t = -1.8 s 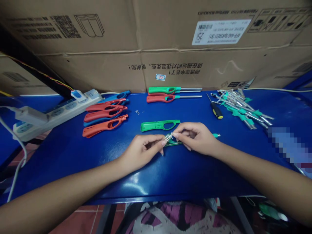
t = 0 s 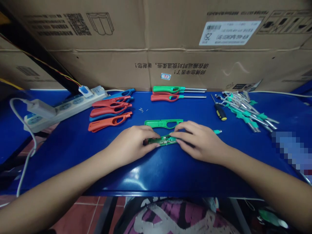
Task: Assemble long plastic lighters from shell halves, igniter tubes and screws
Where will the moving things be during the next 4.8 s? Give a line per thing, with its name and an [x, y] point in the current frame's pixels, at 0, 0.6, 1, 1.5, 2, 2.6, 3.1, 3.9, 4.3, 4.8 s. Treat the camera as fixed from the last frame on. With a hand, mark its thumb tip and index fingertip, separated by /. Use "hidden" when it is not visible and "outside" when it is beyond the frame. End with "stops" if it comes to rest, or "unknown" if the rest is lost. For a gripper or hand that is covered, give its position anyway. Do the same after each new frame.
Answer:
green lighter body with metal igniter tube: [168, 140] [171, 139] [172, 138] stops
green shell half cover: [163, 123] [163, 124] [169, 125] [175, 115] [172, 132] stops
left hand: [159, 144]/[163, 140] [159, 147]/[159, 144] [154, 148]/[161, 142] [161, 139]/[167, 129] [160, 138]/[166, 128] [160, 140]/[165, 131] [161, 142]/[166, 133] [161, 141]/[165, 132] [162, 138]/[166, 130] [163, 138]/[166, 131]
right hand: [180, 142]/[171, 137] [190, 130]/[175, 127] [188, 127]/[184, 128] [188, 118]/[191, 117] [182, 137]/[177, 128] [179, 139]/[174, 131] [180, 140]/[175, 131] [180, 141]/[175, 130] [186, 138]/[182, 130] [183, 135]/[179, 128]

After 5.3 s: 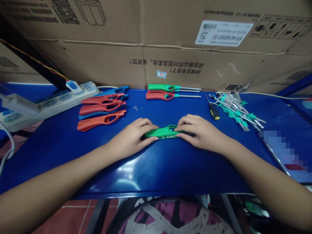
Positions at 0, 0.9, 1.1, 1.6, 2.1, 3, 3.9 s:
left hand: [158, 138]/[161, 130] [158, 138]/[161, 130] [158, 138]/[161, 129] [159, 137]/[161, 128] [158, 141]/[160, 132] [157, 138]/[158, 131] [160, 142]/[157, 135]
right hand: [178, 135]/[174, 133] [178, 135]/[174, 133] [178, 134]/[174, 133] [179, 136]/[180, 134] [177, 137]/[180, 136] [177, 134]/[178, 130] [174, 144]/[168, 134]

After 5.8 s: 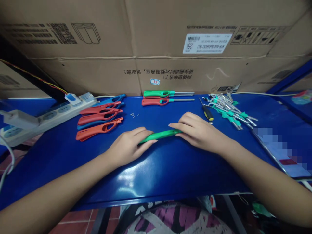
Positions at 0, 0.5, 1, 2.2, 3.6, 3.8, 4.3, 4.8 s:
green lighter body with metal igniter tube: [161, 135] [158, 135] [156, 137] [165, 137] [161, 142] [166, 143] [169, 141] [160, 144]
green shell half cover: [160, 135] [157, 134] [155, 136] [164, 136] [160, 142] [165, 142] [168, 141] [159, 144]
black and yellow screwdriver: [207, 112] [207, 112] [207, 112] [207, 112] [159, 122] [165, 111] [179, 109] [177, 115]
small silver screw: hidden hidden hidden hidden [136, 115] [138, 109] [155, 132] [153, 141]
left hand: [154, 142]/[155, 136] [155, 136]/[148, 147] [154, 134]/[153, 147] [154, 145]/[158, 133] [159, 148]/[163, 136] [158, 148]/[163, 136] [159, 149]/[164, 137] [158, 144]/[158, 143]
right hand: [178, 135]/[170, 125] [179, 134]/[175, 131] [179, 135]/[175, 133] [184, 133]/[190, 131] [162, 123]/[159, 117] [170, 111]/[168, 109] [187, 98]/[182, 105] [184, 103]/[178, 112]

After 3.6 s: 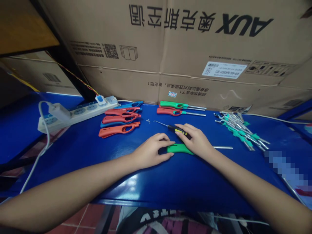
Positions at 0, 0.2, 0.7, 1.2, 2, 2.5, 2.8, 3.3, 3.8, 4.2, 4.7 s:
green lighter body with metal igniter tube: [181, 149] [186, 150] [190, 149] [184, 150] [184, 150] [184, 150] [184, 150] [189, 150] [187, 150] stops
green shell half cover: [180, 148] [185, 148] [189, 148] [183, 149] [183, 149] [183, 149] [183, 149] [188, 149] [186, 149] stops
black and yellow screwdriver: [177, 130] [188, 121] [201, 121] [200, 127] [209, 144] [211, 142] [211, 139] [205, 127] [200, 129] [196, 128] [191, 133]
small silver screw: [154, 122] [159, 116] [172, 139] [170, 147] [180, 173] [178, 167] [180, 164] [179, 146] [178, 146] [177, 147] [176, 149]
left hand: [173, 155]/[177, 144] [172, 155]/[177, 144] [173, 156]/[178, 145] [174, 150]/[173, 150] [182, 180]/[180, 182] [179, 176]/[179, 177] [180, 172]/[181, 167] [175, 159]/[179, 144] [173, 157]/[178, 145] [173, 158]/[178, 147] [173, 158]/[173, 151]
right hand: [177, 132]/[174, 126] [189, 122]/[186, 120] [206, 113]/[199, 118] [202, 117]/[195, 124] [202, 150]/[187, 141] [189, 152]/[186, 130] [185, 144]/[186, 124] [188, 127]/[197, 112] [185, 130]/[191, 114] [182, 135]/[184, 115] [179, 139]/[178, 119]

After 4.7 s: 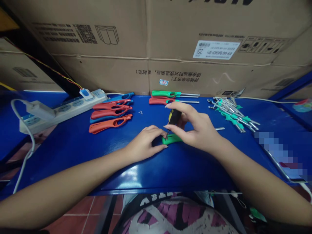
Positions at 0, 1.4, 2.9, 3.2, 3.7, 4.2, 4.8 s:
right hand: [170, 127]/[166, 107] [171, 120]/[169, 108] [181, 117]/[169, 104] [181, 118]/[169, 106] stops

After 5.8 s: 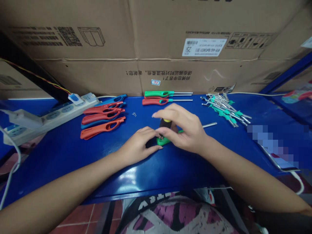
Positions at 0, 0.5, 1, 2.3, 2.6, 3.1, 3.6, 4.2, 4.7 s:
green lighter body with metal igniter tube: [168, 139] [165, 143] [172, 138] [159, 99] stops
green shell half cover: [167, 139] [164, 143] [171, 137] [158, 98] stops
black and yellow screwdriver: [165, 125] [165, 131] [203, 98] [199, 112] [200, 112] hidden hidden hidden hidden
red lighter shell: [104, 109] [104, 109] [104, 109] [104, 109] [104, 109] [105, 103] stops
left hand: [163, 147]/[163, 138] [162, 147]/[163, 140] [155, 145]/[163, 130] [152, 102]/[153, 97] [143, 97]/[143, 93] [118, 115]/[114, 108] [115, 110]/[113, 110] [106, 108]/[104, 102] [105, 110]/[105, 101]
right hand: [160, 130]/[153, 118] [156, 136]/[153, 122] [195, 103]/[197, 94] [197, 112]/[193, 111] [199, 113]/[196, 110] [195, 109]/[193, 107] [193, 110]/[191, 109] stops

